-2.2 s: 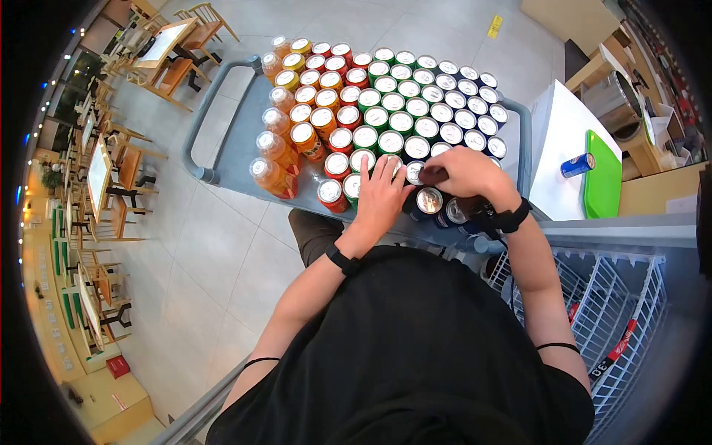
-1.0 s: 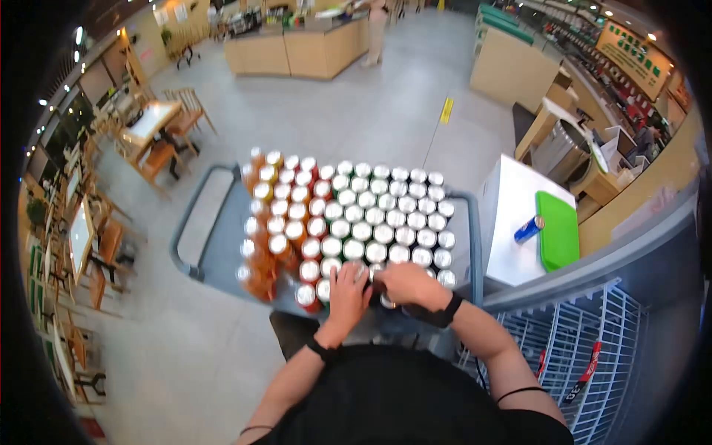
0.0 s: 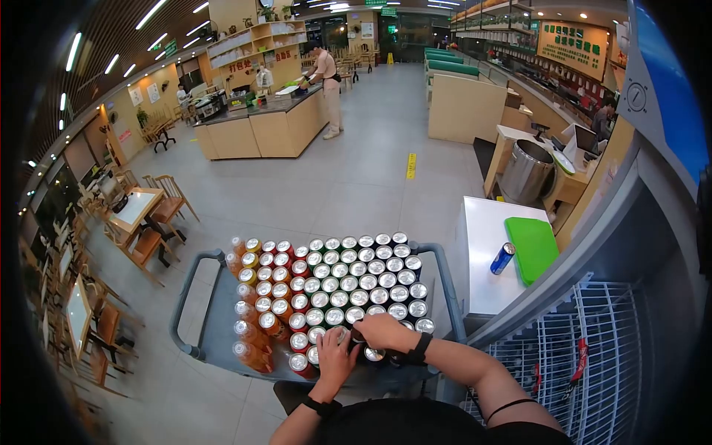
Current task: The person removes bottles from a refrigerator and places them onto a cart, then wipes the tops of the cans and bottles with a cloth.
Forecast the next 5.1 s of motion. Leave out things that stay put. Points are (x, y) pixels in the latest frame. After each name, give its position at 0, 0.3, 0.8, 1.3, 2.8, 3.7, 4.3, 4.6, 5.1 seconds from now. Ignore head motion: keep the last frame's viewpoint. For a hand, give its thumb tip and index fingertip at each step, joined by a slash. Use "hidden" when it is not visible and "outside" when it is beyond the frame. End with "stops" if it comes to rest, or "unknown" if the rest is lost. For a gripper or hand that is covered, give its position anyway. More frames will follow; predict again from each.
dark brown cloth: (357, 334) (359, 341) (359, 338) (359, 336) (384, 317) (380, 308) (410, 299) (398, 312) (402, 316)
left hand: (356, 349)/(350, 334) (355, 349)/(350, 333) (356, 349)/(349, 332) (356, 347)/(349, 332) (372, 324)/(367, 312) (372, 323)/(367, 311) (378, 320)/(372, 307) (390, 320)/(384, 313) (389, 320)/(382, 312)
right hand: (365, 341)/(362, 334) (370, 343)/(364, 337) (367, 340)/(359, 331) (370, 341)/(365, 336) (393, 316)/(381, 315) (390, 313)/(377, 311) (418, 303)/(405, 295) (407, 313)/(396, 307) (415, 314)/(406, 312)

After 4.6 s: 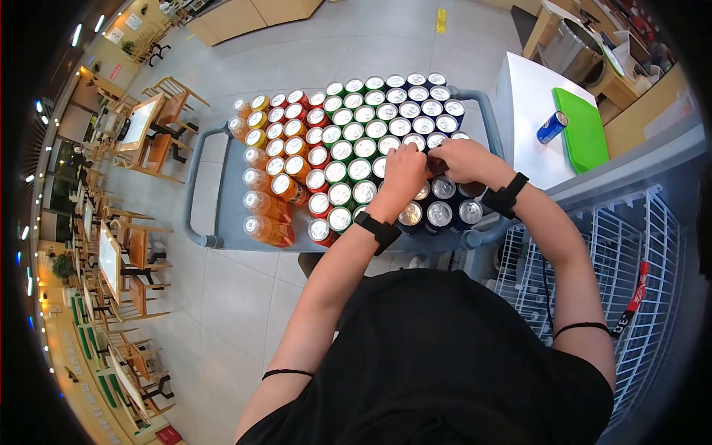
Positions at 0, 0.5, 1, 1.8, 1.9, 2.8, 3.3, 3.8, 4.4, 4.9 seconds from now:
dark brown cloth: (437, 166) (442, 171) (445, 166) (477, 154) (468, 159) (476, 162) (462, 162) (491, 142) (487, 144) (464, 142)
left hand: (427, 175)/(420, 166) (426, 176)/(417, 165) (425, 175)/(419, 167) (443, 172)/(433, 160) (450, 175)/(442, 162) (448, 173)/(445, 161) (445, 172)/(446, 159) (449, 173)/(447, 160) (452, 172)/(452, 164) (449, 159)/(449, 142)
right hand: (448, 168)/(435, 159) (459, 170)/(446, 167) (457, 166)/(439, 166) (485, 158)/(471, 152) (479, 162)/(466, 154) (484, 172)/(471, 166) (475, 168)/(460, 161) (494, 156)/(481, 137) (492, 154)/(478, 137) (473, 145)/(461, 134)

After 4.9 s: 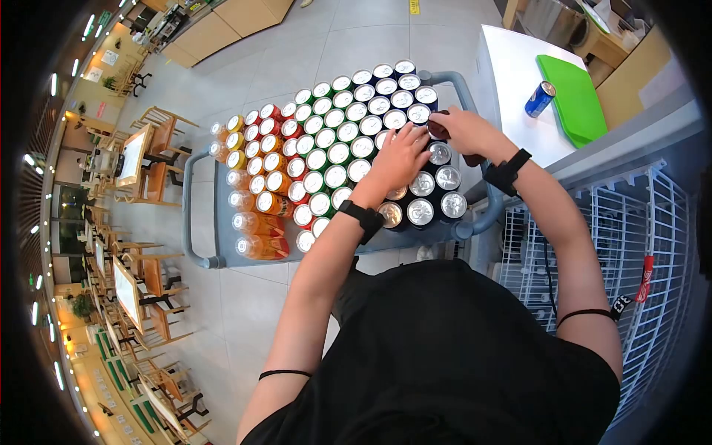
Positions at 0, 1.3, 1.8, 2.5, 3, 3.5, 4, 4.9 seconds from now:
dark brown cloth: (439, 130) (441, 133) (406, 138) (421, 134) (419, 133) (413, 137) (420, 141) (381, 124)
left hand: (425, 152)/(424, 133) (425, 162)/(422, 134) (417, 174)/(403, 145) (416, 175)/(404, 147) (415, 175)/(402, 147) (415, 174)/(401, 147) (415, 174)/(400, 147) (397, 182)/(376, 154)
right hand: (449, 132)/(436, 122) (449, 140)/(431, 132) (416, 142)/(407, 133) (429, 135)/(411, 135) (427, 137)/(412, 133) (424, 135)/(404, 133) (431, 139)/(412, 137) (393, 132)/(376, 125)

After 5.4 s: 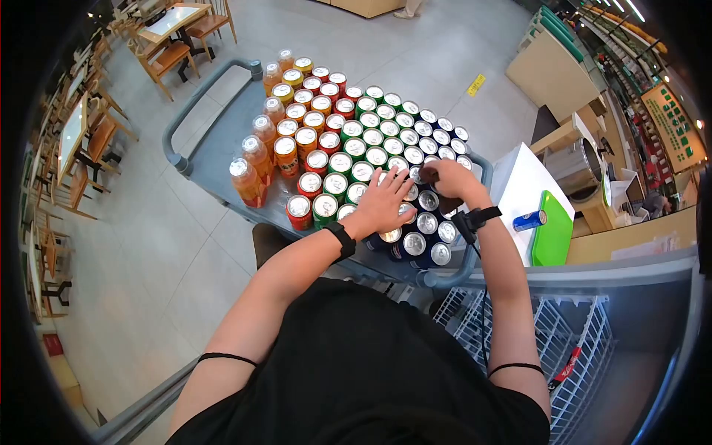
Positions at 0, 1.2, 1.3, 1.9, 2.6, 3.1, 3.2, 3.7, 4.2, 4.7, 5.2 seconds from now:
dark brown cloth: (429, 175) (421, 182) (432, 182) (442, 169) (439, 173) (444, 167) (443, 172) (433, 160) (420, 153) (423, 166) (427, 154)
right hand: (438, 183)/(425, 171) (435, 184)/(425, 173) (441, 188)/(426, 177) (449, 174)/(433, 164) (448, 176)/(433, 167) (451, 175)/(437, 165) (454, 176)/(439, 166) (439, 167)/(426, 161) (427, 162)/(413, 153) (430, 169)/(421, 163) (435, 161)/(421, 153)

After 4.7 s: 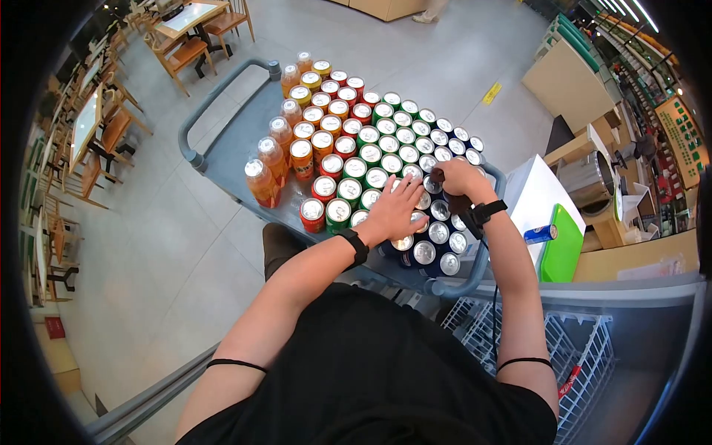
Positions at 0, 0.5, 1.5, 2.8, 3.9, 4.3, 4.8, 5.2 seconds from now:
dark brown cloth: (438, 176) (442, 165) (460, 174) (457, 181) (493, 176) (493, 175) (479, 178) (480, 180)
right hand: (445, 179)/(436, 173) (450, 172)/(437, 163) (463, 182)/(455, 166) (457, 191)/(455, 171) (495, 183)/(491, 166) (494, 187)/(490, 167) (484, 190)/(477, 168) (483, 190)/(477, 171)

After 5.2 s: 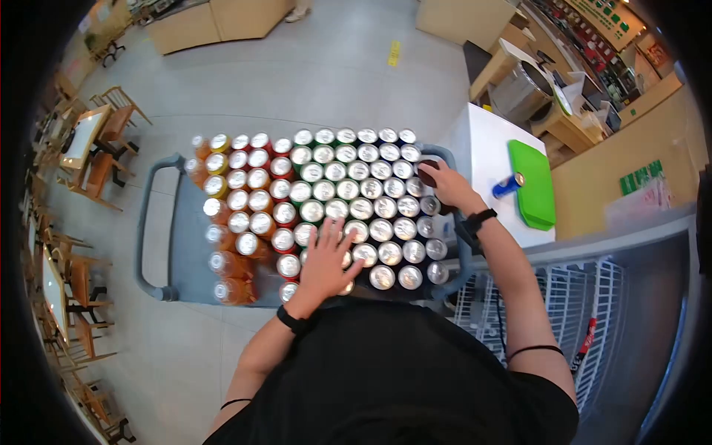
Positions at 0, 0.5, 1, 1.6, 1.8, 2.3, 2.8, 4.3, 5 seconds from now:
dark brown cloth: (428, 175) (429, 170) (426, 172) (433, 172) (431, 182) (434, 175) (429, 165) (411, 177) (414, 182)
right hand: (436, 183)/(421, 167) (441, 178)/(424, 164) (438, 182)/(421, 168) (442, 182)/(428, 166) (442, 187)/(425, 175) (443, 183)/(423, 170) (439, 174)/(422, 164) (423, 179)/(402, 170) (424, 182)/(405, 173)

